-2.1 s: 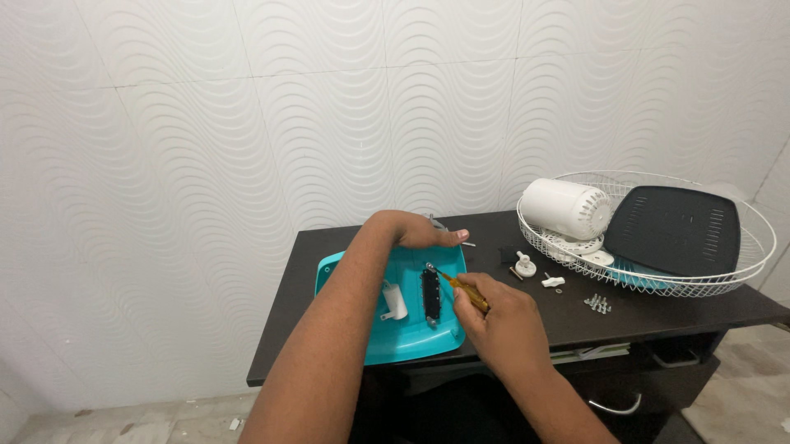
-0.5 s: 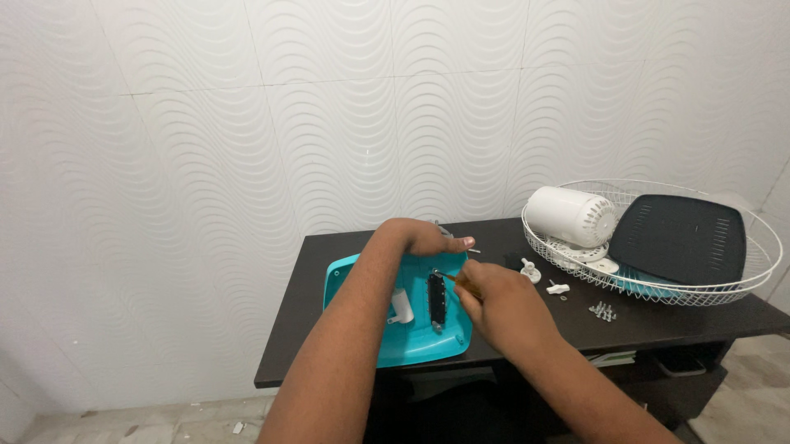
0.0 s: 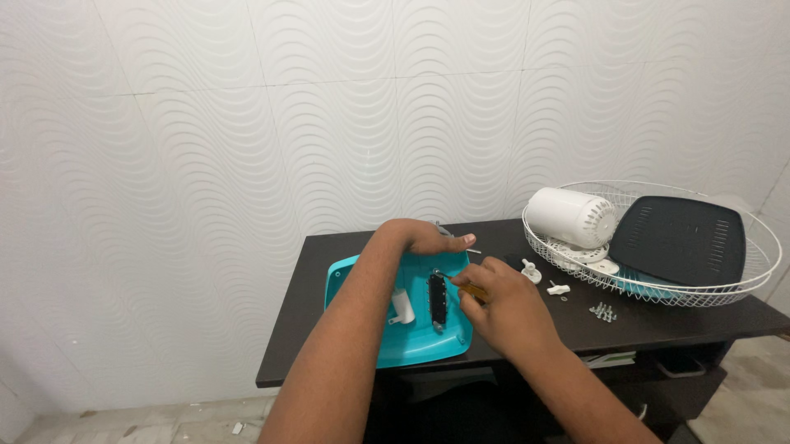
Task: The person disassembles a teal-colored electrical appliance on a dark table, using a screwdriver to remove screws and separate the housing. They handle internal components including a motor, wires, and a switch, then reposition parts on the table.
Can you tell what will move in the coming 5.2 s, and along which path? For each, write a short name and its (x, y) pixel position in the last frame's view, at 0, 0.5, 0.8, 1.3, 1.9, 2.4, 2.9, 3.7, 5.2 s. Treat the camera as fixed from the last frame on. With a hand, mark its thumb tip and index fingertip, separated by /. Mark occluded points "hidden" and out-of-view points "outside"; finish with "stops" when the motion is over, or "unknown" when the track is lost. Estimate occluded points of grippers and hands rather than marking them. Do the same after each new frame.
left hand: (477, 241)/(445, 246) (474, 235)/(452, 246) (475, 237)/(449, 245) (458, 262)/(439, 248) (429, 264)/(431, 264) (428, 271)/(434, 267) (426, 272)/(429, 267) (428, 272)/(430, 266) (462, 253)/(439, 251)
right hand: (457, 293)/(459, 280) (453, 289)/(455, 275) (455, 289)/(461, 283) (455, 292)/(458, 280) (459, 296)/(458, 283) (457, 282)/(469, 288) (457, 288)/(469, 286) (455, 288)/(463, 279) (436, 274)/(442, 270)

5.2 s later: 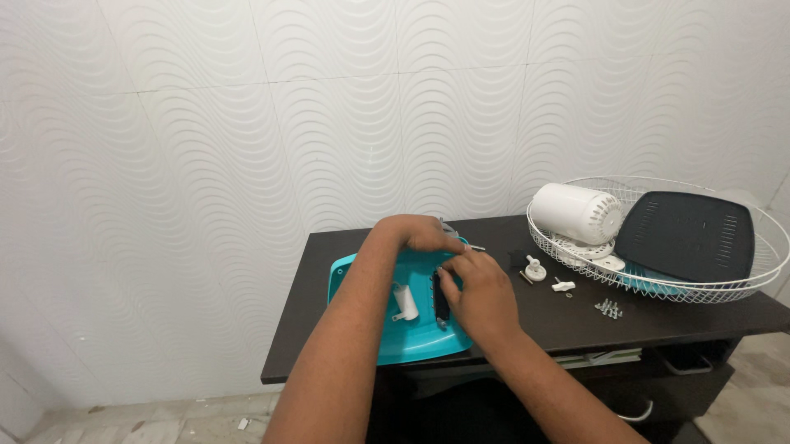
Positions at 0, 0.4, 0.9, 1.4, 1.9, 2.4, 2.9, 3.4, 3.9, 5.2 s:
yellow-handled screwdriver: hidden hidden hidden hidden (481, 309) (481, 309) (481, 309) (481, 309) (481, 309) (485, 348)
small silver screw: hidden hidden hidden hidden (589, 325) (645, 311) (621, 320) (627, 321) hidden hidden
left hand: (467, 252)/(443, 250) (478, 235)/(454, 244) (479, 231)/(452, 243) (480, 230)/(454, 245) (476, 229)/(449, 240) (477, 232)/(443, 247) (478, 235)/(446, 244) (479, 235)/(443, 244) (447, 275)/(437, 257) (442, 276)/(445, 256)
right hand: (441, 273)/(446, 269) (439, 271)/(446, 270) (439, 271)/(445, 264) (446, 273)/(443, 258) (597, 328)/(596, 318) (648, 315)/(652, 309) (625, 322)/(629, 316) (634, 328)/(634, 319) (587, 326)/(589, 320) (475, 348)/(477, 334)

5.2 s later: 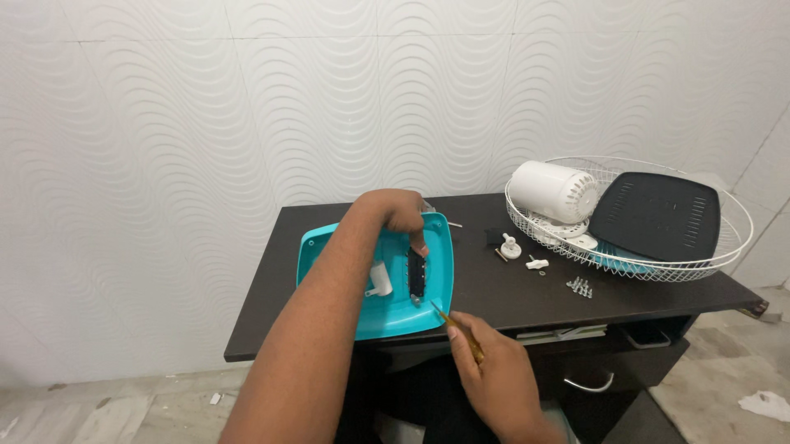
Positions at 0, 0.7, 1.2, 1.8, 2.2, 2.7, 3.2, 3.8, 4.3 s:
yellow-handled screwdriver: (460, 329) (450, 322) (447, 320) (444, 316) (432, 310) (437, 312) (428, 306) (440, 308) (434, 312)
right hand: (450, 330)/(453, 316) (446, 317)/(444, 321) (445, 318)/(447, 335) (439, 323)/(448, 319) (437, 331)/(433, 306) (435, 320)/(441, 320) (433, 327)/(436, 309) (443, 309)/(448, 311) (442, 312)/(435, 319)

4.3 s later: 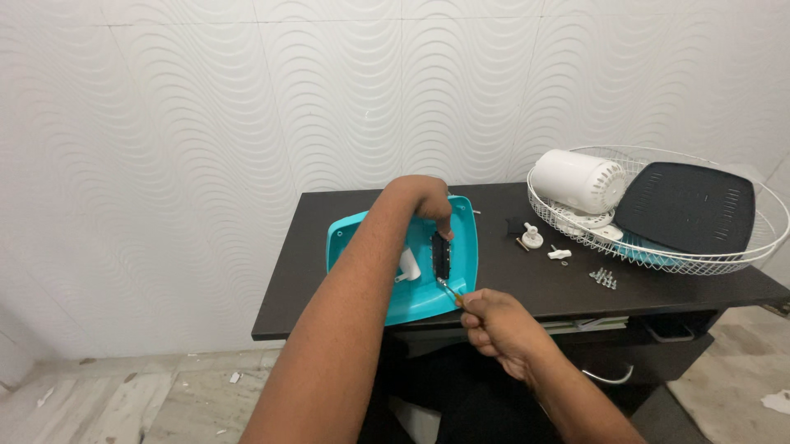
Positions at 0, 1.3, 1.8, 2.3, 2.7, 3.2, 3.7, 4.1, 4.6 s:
yellow-handled screwdriver: (457, 297) (478, 306) (462, 294) (468, 298) (476, 305) (470, 298) (481, 284) (511, 268) hidden
right hand: (466, 297)/(458, 304) (467, 297)/(479, 298) (467, 296)/(479, 306) (465, 301)/(474, 308) (467, 303)/(474, 304) (470, 304)/(476, 301) (491, 293)/(490, 279) (499, 273)/(519, 259) (485, 267)/(493, 259)

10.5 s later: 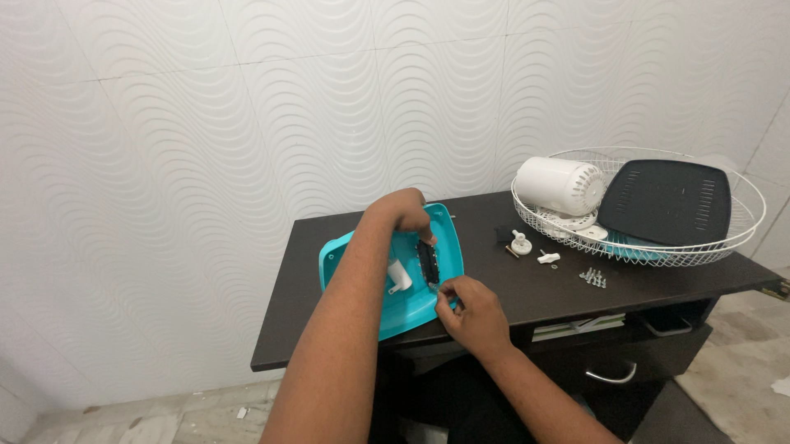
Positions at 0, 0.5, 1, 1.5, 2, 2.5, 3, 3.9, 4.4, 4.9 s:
black push-button switch block: (428, 261) (428, 261) (428, 261) (428, 261) (428, 261) (428, 261) (428, 261) (428, 261) (428, 261) (444, 263)
small silver screw: (437, 289) (465, 312) (562, 294) (564, 298) hidden hidden hidden hidden hidden hidden
right hand: (439, 296)/(443, 291) (469, 314)/(472, 306) (563, 298)/(566, 293) (538, 328)/(546, 312) (528, 313)/(550, 300) (548, 296)/(570, 286) (549, 299)/(573, 287) (553, 309)/(570, 294) (454, 287)/(463, 273) (438, 279)/(451, 266)

